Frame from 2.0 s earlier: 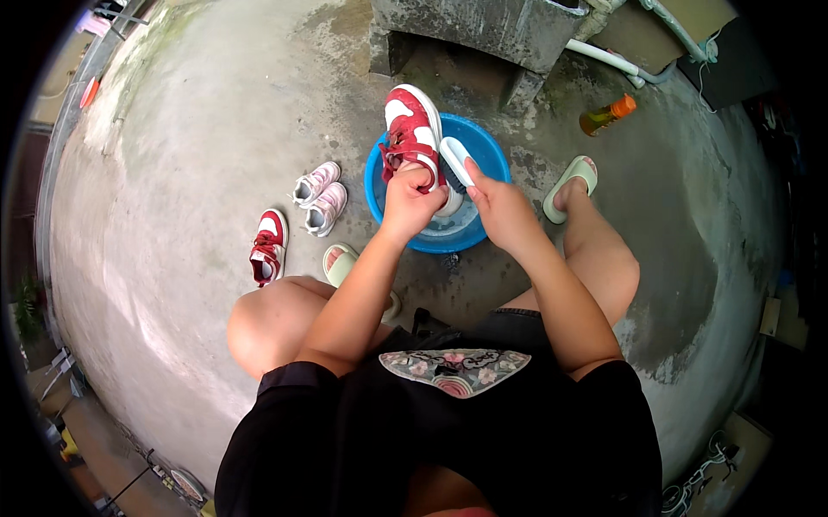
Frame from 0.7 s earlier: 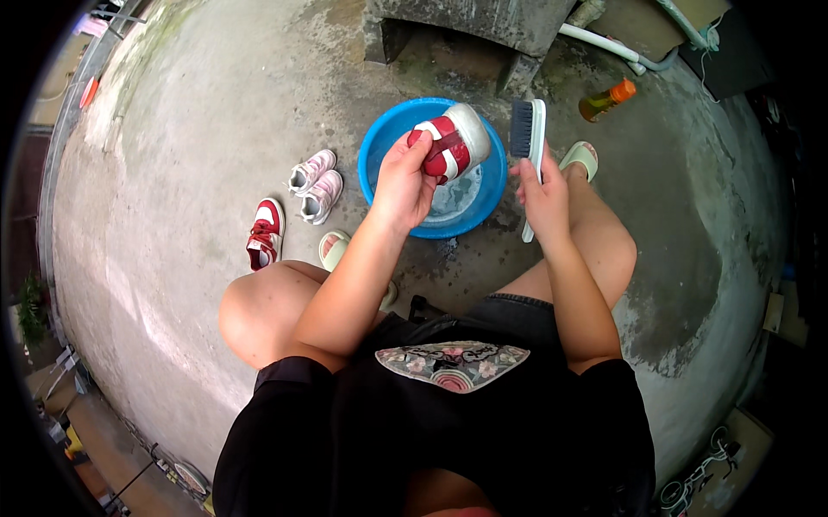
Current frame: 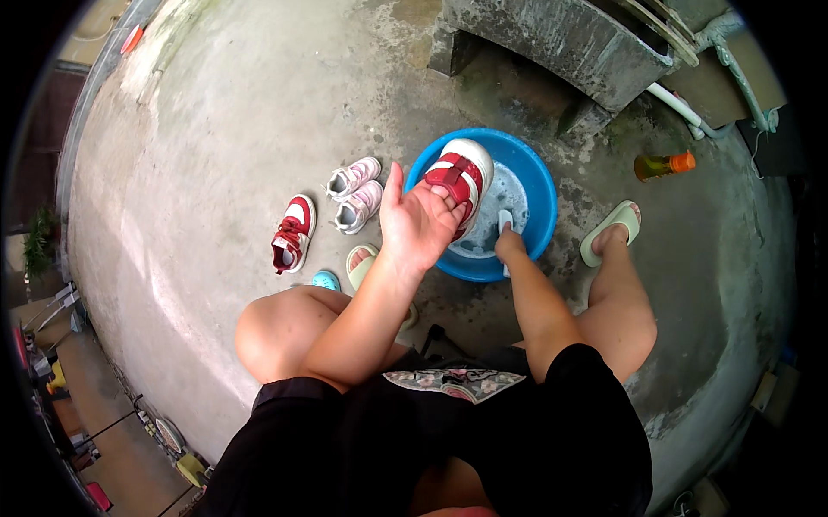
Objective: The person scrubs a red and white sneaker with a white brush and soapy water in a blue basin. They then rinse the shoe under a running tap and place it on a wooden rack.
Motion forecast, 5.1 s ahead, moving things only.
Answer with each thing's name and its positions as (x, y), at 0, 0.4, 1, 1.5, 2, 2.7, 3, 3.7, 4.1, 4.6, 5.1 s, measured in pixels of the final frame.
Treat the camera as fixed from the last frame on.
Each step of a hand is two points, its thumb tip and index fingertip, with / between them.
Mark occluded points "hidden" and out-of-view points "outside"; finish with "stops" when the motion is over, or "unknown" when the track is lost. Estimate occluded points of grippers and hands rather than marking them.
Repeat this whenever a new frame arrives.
red and white sneaker: (459, 178) (461, 165) (431, 199) (471, 210) (479, 193) (500, 202) (497, 203) (447, 197) (468, 198) (473, 203) (483, 191)
white scrub brush: (505, 230) (507, 188) (483, 203) (493, 146) (521, 143) (534, 161) (531, 166) (517, 188) (502, 165) (502, 169) (524, 152)
left hand: (398, 162)/(460, 158) (387, 162)/(458, 151) (426, 164)/(477, 160) (421, 170)/(501, 172) (394, 166)/(489, 162) (472, 179)/(516, 182) (474, 181)/(511, 183) (502, 208)/(505, 187) (452, 176)/(488, 168) (429, 168)/(489, 169) (469, 176)/(489, 169)
right hand: (504, 239)/(510, 220) (509, 210)/(513, 185) (490, 242)/(489, 207) (499, 184)/(499, 145) (521, 178)/(532, 137) (511, 199)/(557, 145) (511, 207)/(564, 151) (517, 233)/(519, 195) (511, 207)/(511, 166) (507, 213)/(506, 173) (521, 188)/(533, 150)

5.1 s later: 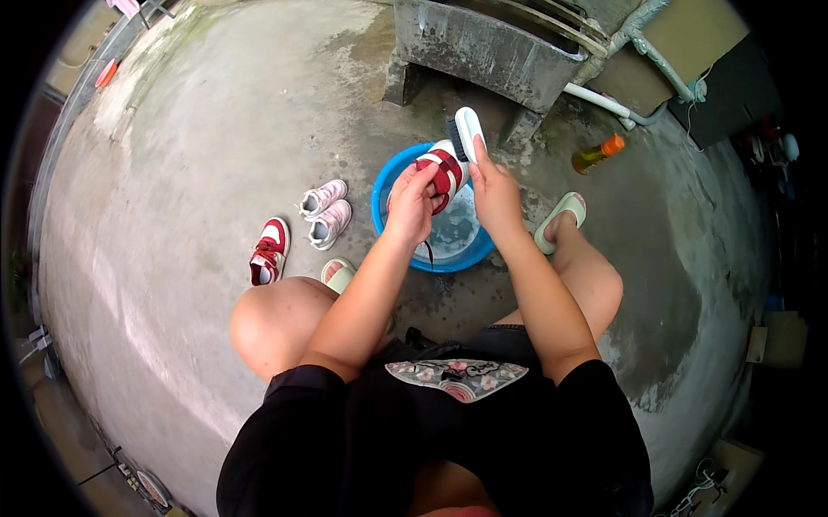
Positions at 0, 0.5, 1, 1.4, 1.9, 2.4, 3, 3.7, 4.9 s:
red and white sneaker: (440, 173) (430, 189) (410, 166) (408, 159) (389, 154) (423, 158) (417, 163) (446, 181) (511, 184)
white scrub brush: (468, 140) (460, 154) (451, 190) (452, 184) (455, 149) (479, 157) (484, 190) (475, 159) (577, 152)
left hand: (428, 160)/(443, 157) (424, 170)/(427, 166) (385, 152)/(394, 147) (389, 148)/(396, 144) (436, 173)/(430, 174) (468, 202)/(449, 206) (459, 208)/(443, 212) (476, 234)/(458, 233) (498, 240)/(481, 240)
right hand: (470, 169)/(475, 137) (463, 193)/(465, 159) (454, 219)/(455, 191) (458, 217)/(457, 187) (464, 188)/(464, 152) (491, 181)/(483, 152) (496, 212)/(487, 184) (484, 186)/(481, 157) (554, 159)/(573, 133)

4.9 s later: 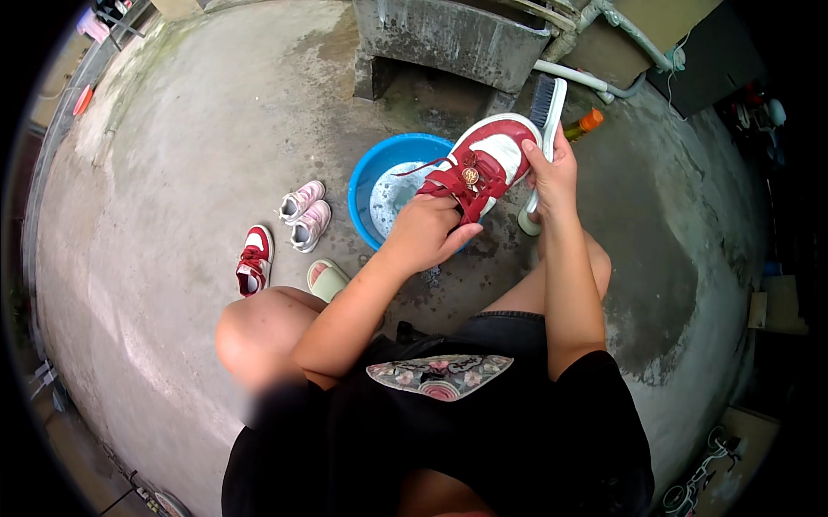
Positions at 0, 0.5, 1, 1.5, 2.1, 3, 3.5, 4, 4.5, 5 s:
red and white sneaker: (481, 168) (457, 167) (447, 174) (392, 196) (359, 191) (362, 180) (359, 181) (359, 191) (347, 168) (319, 150)
white scrub brush: (549, 129) (539, 132) (522, 127) (445, 128) (383, 161) (445, 198) (417, 165) (377, 165) (448, 136) (471, 174)
left hand: (472, 227)/(456, 229) (431, 185)/(432, 168) (390, 158)/(441, 160) (409, 184)/(413, 172) (374, 175)/(394, 170) (331, 190)/(354, 175) (330, 190)/(352, 173) (358, 181)/(376, 171) (392, 165)/(380, 141) (297, 133)/(321, 132)
right hand: (524, 139)/(543, 110) (506, 153)/(543, 120) (499, 148)/(520, 119) (453, 154)/(455, 129) (402, 202)/(399, 173) (445, 220)/(450, 202) (416, 202)/(419, 185) (401, 192)/(398, 165) (464, 149)/(468, 122) (483, 197)/(482, 189)

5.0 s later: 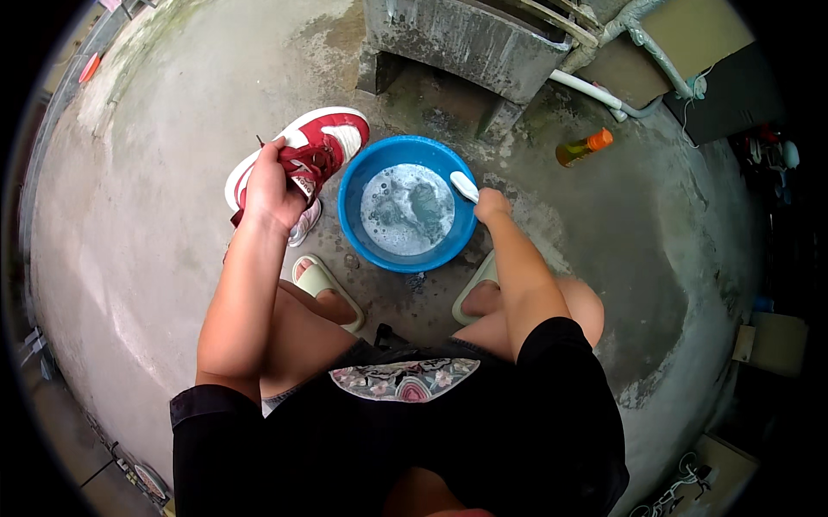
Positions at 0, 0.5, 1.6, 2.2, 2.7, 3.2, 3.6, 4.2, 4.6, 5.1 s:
red and white sneaker: (304, 158) (311, 155) (327, 133) (419, 22) outside outside outside outside outside outside
white scrub brush: (466, 187) (458, 167) (541, 191) (541, 191) (541, 191) (541, 191) (541, 191) hidden hidden hidden
blue plastic basin: (408, 204) (420, 216) (535, 233) (548, 130) stops
left hand: (281, 140)/(308, 138) (281, 144)/(303, 147) (297, 128)/(318, 129) (359, 6)/(397, 23) outside outside outside outside outside outside
right hand: (478, 208)/(478, 199) (482, 199)/(474, 190) (565, 239)/(575, 230) (640, 67)/(636, 43) unknown

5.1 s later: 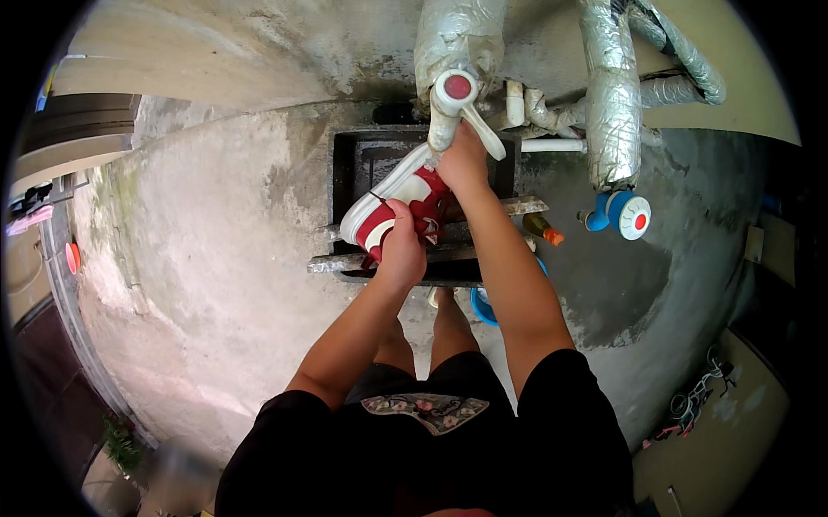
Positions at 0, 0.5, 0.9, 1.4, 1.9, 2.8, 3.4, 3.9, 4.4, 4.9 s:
red and white sneaker: (399, 204) (374, 204) (382, 173) (359, 144) (368, 133) (358, 177) (344, 192) (355, 190) (362, 193) (415, 230)
left hand: (384, 193)/(420, 181) (343, 198)/(389, 174) (345, 207)/(375, 174) (338, 178)/(348, 149) (320, 201)/(348, 178) (428, 107)/(447, 115) (424, 99)/(449, 113) (430, 106)/(455, 128) (467, 165)/(451, 141) (441, 165)/(428, 138)
right hand: (417, 145)/(429, 126) (383, 150)/(389, 132) (398, 162)/(401, 127) (406, 174)/(402, 152) (416, 132)/(403, 141) (390, 165)/(386, 171) (385, 186)/(383, 189) (392, 200)/(392, 201) (399, 207)/(398, 202) (452, 234)/(440, 230)

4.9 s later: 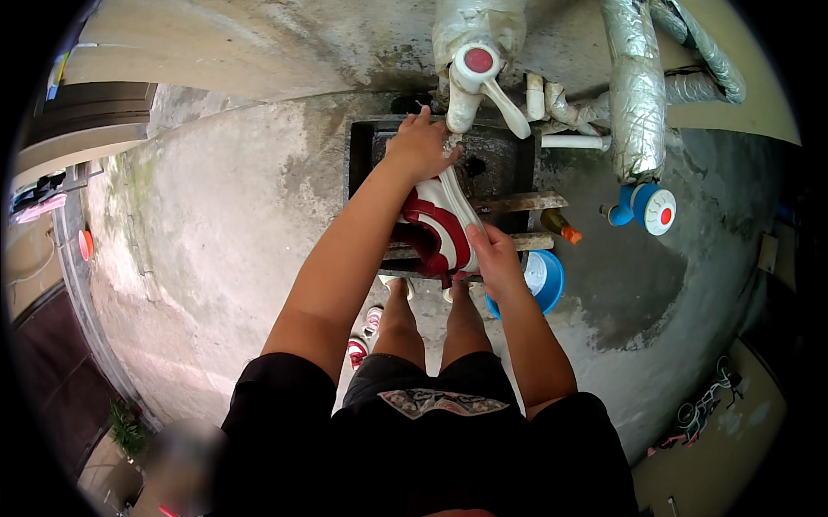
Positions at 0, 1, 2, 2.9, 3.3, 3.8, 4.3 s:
red and white sneaker: (433, 220) (483, 195) (447, 110) (388, 134) (430, 193) (419, 179) (427, 177)
left hand: (462, 155)/(449, 128) (452, 142)/(449, 123) (414, 166)/(424, 147) (419, 188)/(410, 186) (404, 262)/(401, 258) (397, 212)/(393, 205) (441, 182)/(452, 188)
right hand: (472, 225)/(459, 221) (514, 220)/(468, 210) (480, 136)/(435, 125) (415, 149)/(418, 115) (449, 121)/(448, 125) (475, 164)/(480, 150) (502, 169)/(505, 147)

